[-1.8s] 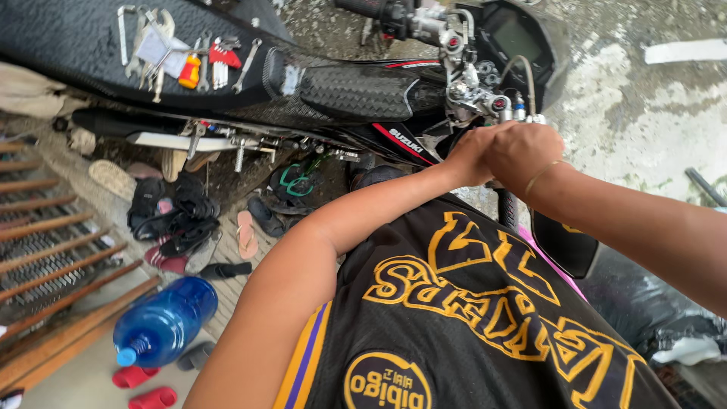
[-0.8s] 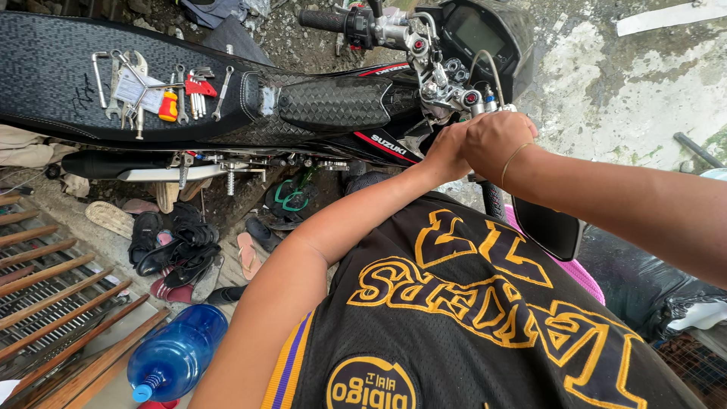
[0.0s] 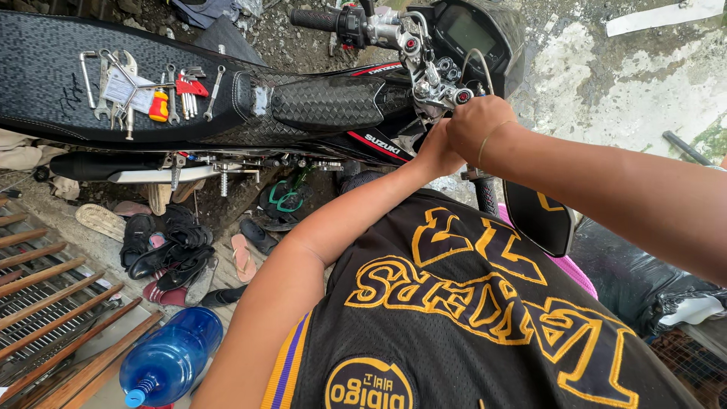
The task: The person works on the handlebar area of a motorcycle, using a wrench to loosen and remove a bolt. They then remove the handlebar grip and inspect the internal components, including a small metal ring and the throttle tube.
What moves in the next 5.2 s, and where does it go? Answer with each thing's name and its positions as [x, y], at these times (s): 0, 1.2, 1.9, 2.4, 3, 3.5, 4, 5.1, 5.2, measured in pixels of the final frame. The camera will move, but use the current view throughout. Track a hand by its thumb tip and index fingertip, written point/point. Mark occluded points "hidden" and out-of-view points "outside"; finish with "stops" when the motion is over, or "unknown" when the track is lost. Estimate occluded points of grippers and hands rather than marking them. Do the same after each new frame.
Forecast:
hex key set in red holder: [191, 89] [191, 89] [191, 89] [191, 89] [191, 89] [191, 89] [183, 84] [165, 89] [165, 93]
small hex key: hidden hidden hidden [471, 130] [470, 129] [379, 95] hidden hidden hidden
left hand: [477, 145]/[474, 141] [472, 135]/[474, 128] [479, 142]/[482, 128] [483, 148]/[484, 127] [484, 145]/[487, 123] [375, 100]/[380, 115] [230, 85]/[220, 82] [190, 103]/[169, 105] [195, 101]/[166, 104]
right hand: [466, 140]/[470, 133] [472, 154]/[480, 146] [474, 143]/[495, 129] [474, 133]/[496, 132] [480, 132]/[501, 132] [386, 111]/[391, 98] [309, 126]/[311, 124] [266, 100]/[271, 99] [231, 88]/[234, 86]

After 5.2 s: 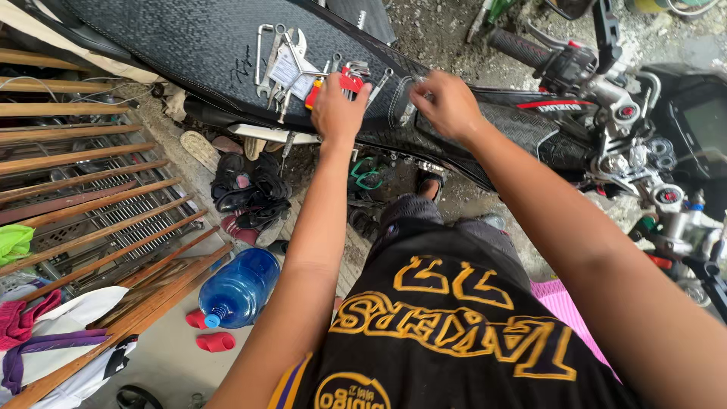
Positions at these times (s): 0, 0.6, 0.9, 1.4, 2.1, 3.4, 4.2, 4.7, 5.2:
left hand: [368, 90]/[339, 80] [364, 88]/[342, 71] [361, 88]/[349, 56] [358, 92]/[361, 66] [360, 74]/[363, 70] [364, 68]/[351, 69] [362, 94]/[360, 60] [361, 93]/[356, 60] [363, 89]/[351, 65]
right hand: [415, 100]/[416, 96] [370, 80]/[377, 74] [363, 81]/[369, 78] [365, 83]/[372, 80] [368, 87]/[372, 86] [367, 82]/[377, 87] [372, 78]/[384, 79] [370, 74]/[382, 70] [369, 69]/[377, 63]

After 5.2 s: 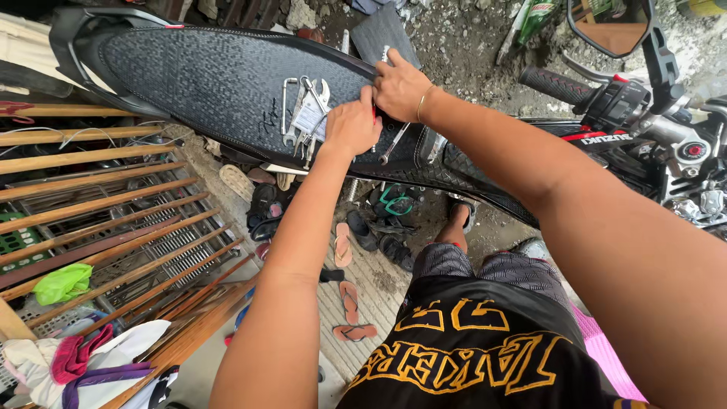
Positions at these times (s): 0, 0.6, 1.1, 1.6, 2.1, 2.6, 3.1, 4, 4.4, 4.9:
hex key set in red holder: [375, 114] [379, 123] [383, 131] [394, 122] [409, 109] stops
long silver hex key: hidden [377, 74] [531, 132] outside outside outside outside outside outside hidden
left hand: [377, 117]/[364, 95] [373, 119]/[363, 95] [382, 139]/[377, 103] [427, 141]/[412, 108] outside outside [725, 307]/outside [703, 305]/outside [713, 321]/outside outside
right hand: [381, 98]/[389, 91] [397, 73]/[405, 66] outside/[459, 7] outside outside outside outside outside outside outside

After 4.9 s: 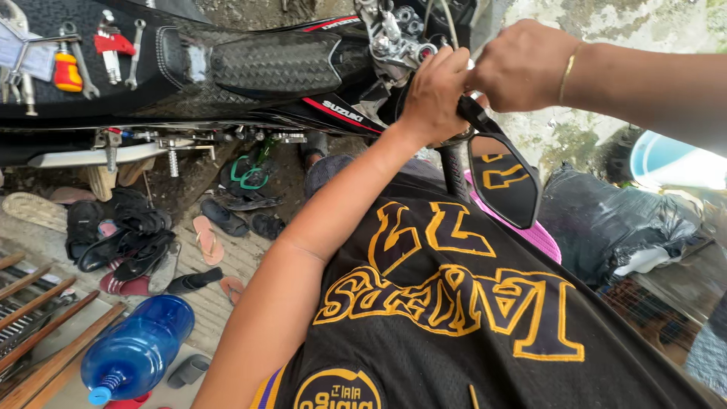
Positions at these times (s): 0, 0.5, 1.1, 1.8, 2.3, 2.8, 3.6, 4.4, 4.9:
black side mirror: [503, 178] [503, 178] [503, 178] [503, 178] [503, 178] [503, 178] [503, 178] [503, 178] [526, 140]
long silver hex key: hidden hidden hidden [467, 82] [488, 81] [455, 72] [439, 68] hidden hidden
left hand: [483, 96]/[466, 87] [480, 95]/[474, 85] [485, 95]/[481, 82] [476, 122]/[462, 84] [463, 92]/[468, 82] [433, 125]/[435, 116] [442, 158]/[438, 135] [426, 157]/[427, 102] [412, 102]/[406, 64]
right hand: [489, 98]/[477, 92] [490, 89]/[471, 85] [497, 83]/[475, 81] [477, 97]/[489, 89] [512, 91]/[516, 86] [564, 223]/[549, 231] [513, 202]/[490, 205] [496, 168]/[486, 172] [512, 133]/[511, 133]

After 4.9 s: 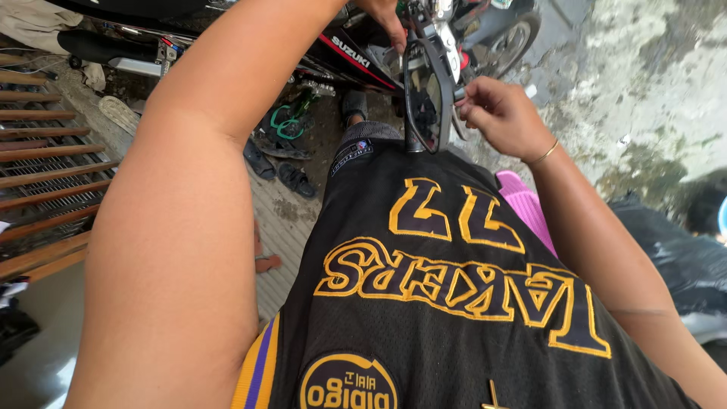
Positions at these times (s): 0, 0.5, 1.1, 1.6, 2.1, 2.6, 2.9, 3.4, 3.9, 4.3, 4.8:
black side mirror: [428, 97] [425, 90] [430, 98] [414, 96] [416, 94] [429, 130] [430, 131] [446, 128] [453, 128] [453, 131] [455, 134]
left hand: [390, 65]/[396, 27] [385, 53]/[383, 9] [381, 67]/[377, 16] [385, 63]/[380, 10] [394, 58]/[398, 14] [422, 84]/[426, 31] [422, 82]/[419, 27] [431, 72]/[422, 16] stops
right hand: [462, 107]/[463, 107] [449, 106]/[443, 60] [444, 107]/[429, 77] [432, 128]/[415, 83] [454, 86]/[439, 69] [451, 110]/[446, 69] [434, 86]/[433, 57] [443, 76]/[439, 48] stops

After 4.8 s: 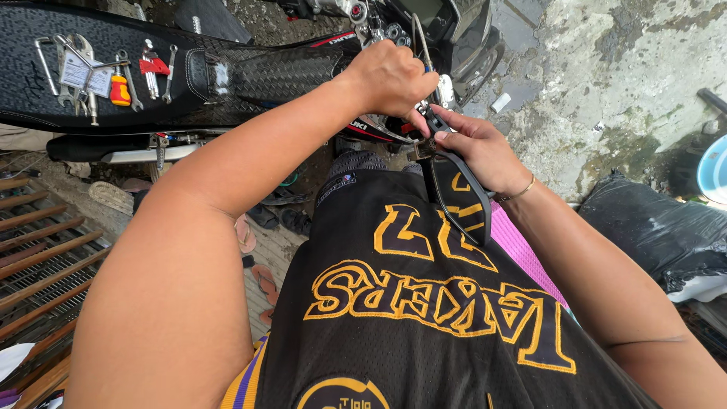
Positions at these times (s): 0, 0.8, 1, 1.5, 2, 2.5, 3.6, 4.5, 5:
black side mirror: [459, 194] [464, 193] [469, 188] [471, 194] [487, 201] [486, 203] [486, 203] [520, 189] [523, 188]
long silver hex key: hidden [405, 136] [402, 140] [431, 110] [437, 122] [446, 124] hidden [459, 105] hidden
left hand: [425, 135]/[407, 85] [436, 130]/[410, 85] [436, 131]/[410, 88] [431, 117]/[426, 126] [432, 135]/[434, 153] [431, 119]/[430, 144] [441, 139]/[442, 111] [458, 130]/[450, 110] [442, 137]/[457, 110]
right hand: [438, 137]/[427, 110] [446, 134]/[434, 108] [447, 137]/[434, 109] [453, 134]/[438, 108] [453, 141]/[449, 107] [457, 127]/[456, 117] [447, 112]/[486, 117] [468, 119]/[480, 98] [472, 112]/[502, 103]

